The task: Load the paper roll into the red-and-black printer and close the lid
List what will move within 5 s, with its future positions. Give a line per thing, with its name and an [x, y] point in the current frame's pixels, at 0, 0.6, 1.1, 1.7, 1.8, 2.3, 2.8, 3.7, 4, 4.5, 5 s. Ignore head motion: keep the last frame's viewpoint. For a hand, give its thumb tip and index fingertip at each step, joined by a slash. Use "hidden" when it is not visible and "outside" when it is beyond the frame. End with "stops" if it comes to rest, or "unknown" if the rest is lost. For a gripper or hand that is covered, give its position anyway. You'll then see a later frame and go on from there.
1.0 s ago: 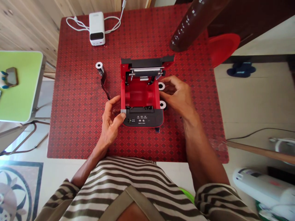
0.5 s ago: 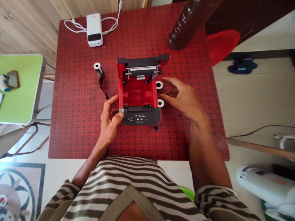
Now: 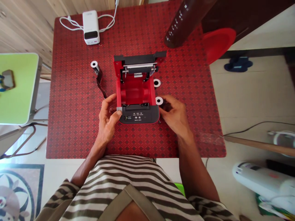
black paper roll with white end: [159, 101] [156, 96] [136, 95] [137, 94] [135, 95] [135, 97] [133, 96] hidden hidden hidden hidden
left hand: [120, 111]/[118, 96] [122, 110]/[118, 96] [124, 111]/[120, 97] [124, 111]/[120, 97] [124, 111]/[120, 97] [122, 110]/[118, 96] [122, 106]/[111, 80] [123, 105]/[115, 79] [124, 105]/[118, 82] [126, 104]/[117, 85] [122, 110]/[117, 94]
right hand: [151, 104]/[152, 102] [148, 108]/[149, 96] [134, 95]/[133, 97] [131, 93]/[132, 97] [135, 93]/[129, 93] [138, 105]/[133, 110] [142, 102]/[135, 109] [144, 110]/[138, 113] [147, 112]/[138, 104] [145, 118]/[145, 97] [145, 127]/[164, 110]

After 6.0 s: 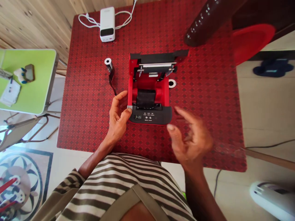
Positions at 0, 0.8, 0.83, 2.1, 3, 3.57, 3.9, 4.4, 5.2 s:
black paper roll with white end: [172, 83] [172, 83] [172, 83] [172, 83] [173, 83] [227, 85] [152, 92] [141, 92] [143, 94]
black paper roll with white end: [146, 98] [141, 95] [141, 95] [173, 112] [173, 111] [173, 111] hidden hidden hidden
right hand: [165, 123]/[175, 108] [145, 89]/[138, 91] [145, 89]/[138, 91] [163, 113]/[164, 108] [162, 88]/[164, 82] [192, 101]/[184, 88] [157, 101]/[154, 93] [148, 94]/[144, 98] [147, 92]/[143, 96]

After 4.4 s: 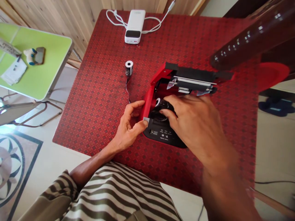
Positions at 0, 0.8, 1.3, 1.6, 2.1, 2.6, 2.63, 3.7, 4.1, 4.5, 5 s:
red-and-black printer: [171, 107] [173, 107] [174, 106] [172, 105] [171, 107] [171, 112] [172, 112] [170, 113] [168, 112] [168, 113] [168, 107]
black paper roll with white end: [164, 105] [163, 106] [166, 111] [166, 111] [166, 112] hidden hidden hidden hidden hidden [162, 110]
left hand: [149, 121]/[145, 104] [149, 120]/[144, 103] [148, 119]/[144, 102] [149, 121]/[144, 103] [183, 27]/[163, 73] [159, 111]/[150, 94] [159, 111]/[150, 94] [149, 119]/[145, 104] [147, 116]/[143, 102] stops
right hand: [165, 107]/[158, 109] [163, 104]/[156, 106] [174, 118]/[158, 114] [171, 119]/[160, 125] [175, 127]/[159, 123] [172, 131]/[158, 124] [172, 131]/[160, 123] [177, 147]/[210, 136] [172, 145]/[207, 136] [170, 144]/[206, 135] [176, 145]/[204, 133]

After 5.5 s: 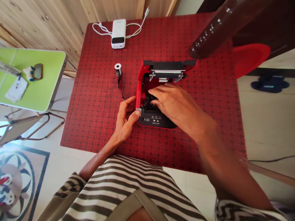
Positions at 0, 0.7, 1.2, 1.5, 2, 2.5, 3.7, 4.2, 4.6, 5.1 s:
black paper roll with white end: [151, 98] [156, 98] [236, 79] [183, 85] [177, 90] stops
black paper roll with white end: hidden hidden [179, 117] [179, 117] [179, 117] [180, 117] [154, 100] stops
right hand: [153, 99]/[148, 100] [156, 103]/[152, 101] [225, 77]/[238, 84] [170, 88]/[178, 85] [165, 95]/[168, 89] [166, 124]/[171, 113] [161, 104]/[153, 100] [160, 102]/[154, 102] [150, 98]/[151, 102] [148, 98]/[151, 102]

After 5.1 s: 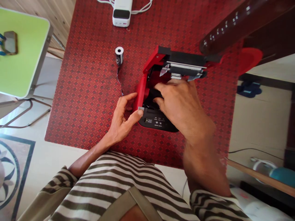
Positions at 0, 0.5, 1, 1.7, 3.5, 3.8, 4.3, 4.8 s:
red-and-black printer: [165, 92] [164, 93] [164, 94] [164, 99] [163, 100] [163, 98] stops
black paper roll with white end: [155, 96] [158, 98] [163, 99] hidden hidden [157, 100] stops
left hand: [144, 109]/[139, 95] [143, 108]/[138, 95] [163, 44]/[151, 51] [148, 99]/[142, 81] [141, 104]/[137, 87] stops
right hand: [149, 93]/[152, 98] [151, 111]/[144, 113] [160, 114]/[151, 116] [160, 117]/[157, 114] [187, 126]/[181, 93] [200, 130]/[195, 96] [209, 126]/[191, 99] [161, 95]/[156, 97]

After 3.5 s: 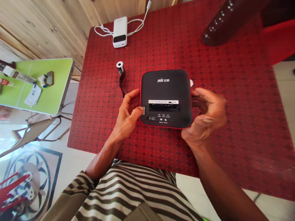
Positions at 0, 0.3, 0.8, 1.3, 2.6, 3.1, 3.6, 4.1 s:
red-and-black printer: [165, 98] [164, 96] [165, 94] stops
black paper roll with white end: hidden [159, 99] [159, 99] [159, 99] [221, 97] [187, 115] stops
right hand: [200, 122]/[189, 89] [214, 124]/[203, 89] [223, 118]/[198, 93] [164, 94]/[160, 97] [195, 104]/[205, 92] [185, 118]/[183, 112] [189, 122]/[183, 108] [175, 92]/[176, 85]

